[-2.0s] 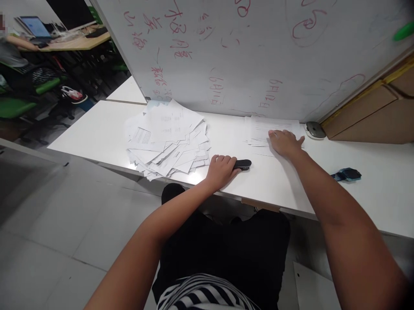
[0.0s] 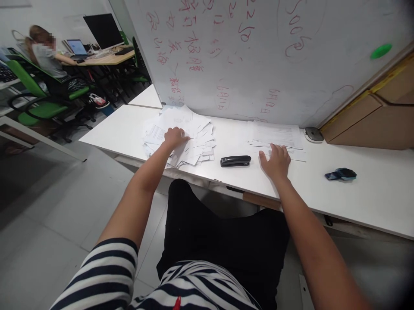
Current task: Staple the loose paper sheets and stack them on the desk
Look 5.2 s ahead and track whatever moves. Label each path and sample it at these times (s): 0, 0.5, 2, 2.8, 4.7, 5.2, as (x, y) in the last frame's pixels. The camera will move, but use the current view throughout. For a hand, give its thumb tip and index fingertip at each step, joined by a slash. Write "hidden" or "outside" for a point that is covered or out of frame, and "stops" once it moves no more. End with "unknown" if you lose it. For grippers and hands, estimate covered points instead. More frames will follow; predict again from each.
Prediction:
white printed paper sheets: (182, 127) (184, 126) (273, 207) (274, 209) (262, 206) (230, 202)
left hand: (189, 136)/(184, 133) (191, 136)/(185, 137) (220, 197)/(224, 187) (186, 136)/(184, 135) unknown
right hand: (262, 153)/(270, 144) (263, 152)/(270, 145) (263, 216)/(267, 209) (266, 219)/(268, 215) (263, 215)/(258, 201) (239, 213)/(246, 202)

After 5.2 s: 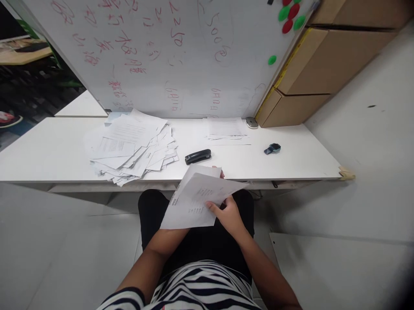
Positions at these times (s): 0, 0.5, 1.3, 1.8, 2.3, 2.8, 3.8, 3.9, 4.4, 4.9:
white printed paper sheets: (199, 196) (217, 190) (203, 160) (202, 164) (207, 160) (212, 166) (232, 185) (231, 185) (227, 186) (227, 187)
left hand: (188, 178)/(217, 168) (175, 163)/(201, 167) (187, 167)/(187, 170) (189, 162)/(190, 160) (192, 165)/(193, 159) (196, 167)/(197, 166) (203, 163)/(201, 158) (203, 163)/(201, 158) (203, 165)/(202, 160) (213, 147)/(212, 143)
right hand: (208, 203)/(213, 192) (229, 193)/(228, 189) (220, 154)/(228, 139) (219, 158)/(222, 157) (219, 163)/(220, 160) (223, 171)/(223, 168) (244, 195)/(244, 196) (244, 194)/(244, 195) stops

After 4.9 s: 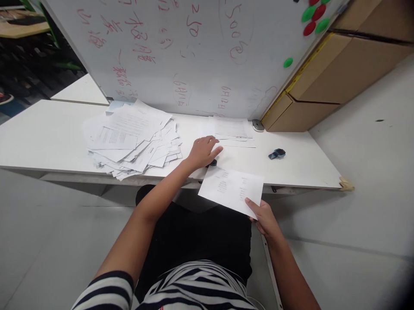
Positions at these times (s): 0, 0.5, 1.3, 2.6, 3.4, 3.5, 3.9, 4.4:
white printed paper sheets: (231, 189) (232, 191) (229, 192) (243, 190) (234, 131) (234, 126) stops
left hand: (220, 147)/(219, 143) (228, 152)/(218, 142) (216, 142)/(217, 137) (202, 165)/(199, 157) stops
right hand: (245, 198)/(244, 199) (245, 198)/(244, 200) (242, 199)/(242, 199) (254, 202)/(253, 197) unknown

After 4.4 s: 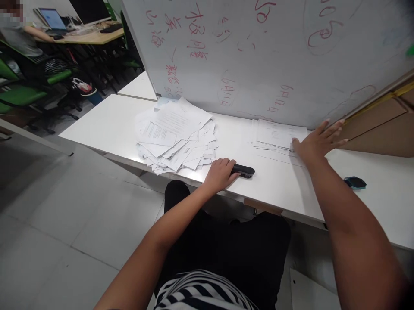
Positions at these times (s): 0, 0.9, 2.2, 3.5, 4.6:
black stapler: (240, 171) (255, 183) stops
white printed paper sheets: (163, 128) (171, 125) (172, 134) (152, 99) (256, 203)
left hand: (239, 174)/(235, 165) (193, 133)/(184, 119) (163, 146)/(161, 136) (137, 122)/(137, 125) (216, 172)/(213, 164)
right hand: (290, 138)/(325, 123) (291, 151)/(301, 145) (292, 154)/(297, 149) (295, 152)/(303, 145) (286, 195)/(276, 185)

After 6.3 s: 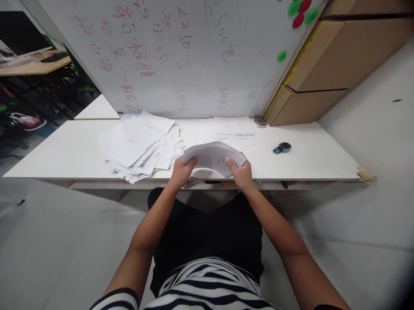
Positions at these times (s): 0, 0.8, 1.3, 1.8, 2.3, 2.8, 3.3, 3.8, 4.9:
black stapler: (199, 157) (199, 157) (209, 158) (208, 158) (205, 160) stops
white printed paper sheets: (213, 158) (222, 172) (245, 181) (237, 181) (237, 181) (237, 183) (234, 182) (254, 174) (244, 172)
left hand: (198, 159)/(198, 159) (203, 165)/(203, 167) (211, 162)/(212, 157) (211, 165)/(210, 159) (218, 141)/(216, 144) (223, 149)/(216, 148) (217, 143)/(215, 142) (207, 163)/(206, 157) (206, 163)/(205, 158)
right hand: (226, 160)/(225, 157) (238, 184)/(236, 183) (261, 189)/(260, 190) (253, 187)/(250, 187) (252, 187)/(250, 190) (250, 188)/(250, 189) (249, 190)/(248, 189) (268, 184)/(268, 182) (259, 183)/(260, 180)

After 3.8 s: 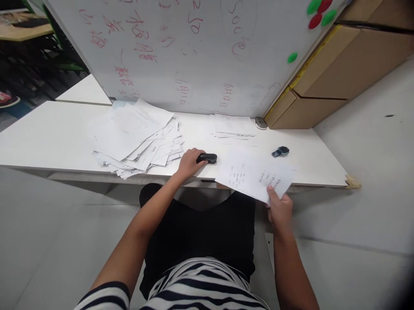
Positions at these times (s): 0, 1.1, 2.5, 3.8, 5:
white printed paper sheets: (254, 176) (244, 173) (235, 125) stops
white paper sheets: (123, 134) (123, 134) (123, 134) (127, 131) (125, 124)
left hand: (206, 162)/(205, 155) (205, 162)/(205, 157) (206, 161)/(205, 155) (151, 136)/(142, 128) (125, 124)/(120, 122)
right hand: (267, 187)/(267, 185) (259, 186)/(259, 182) (244, 135)/(253, 122) unknown

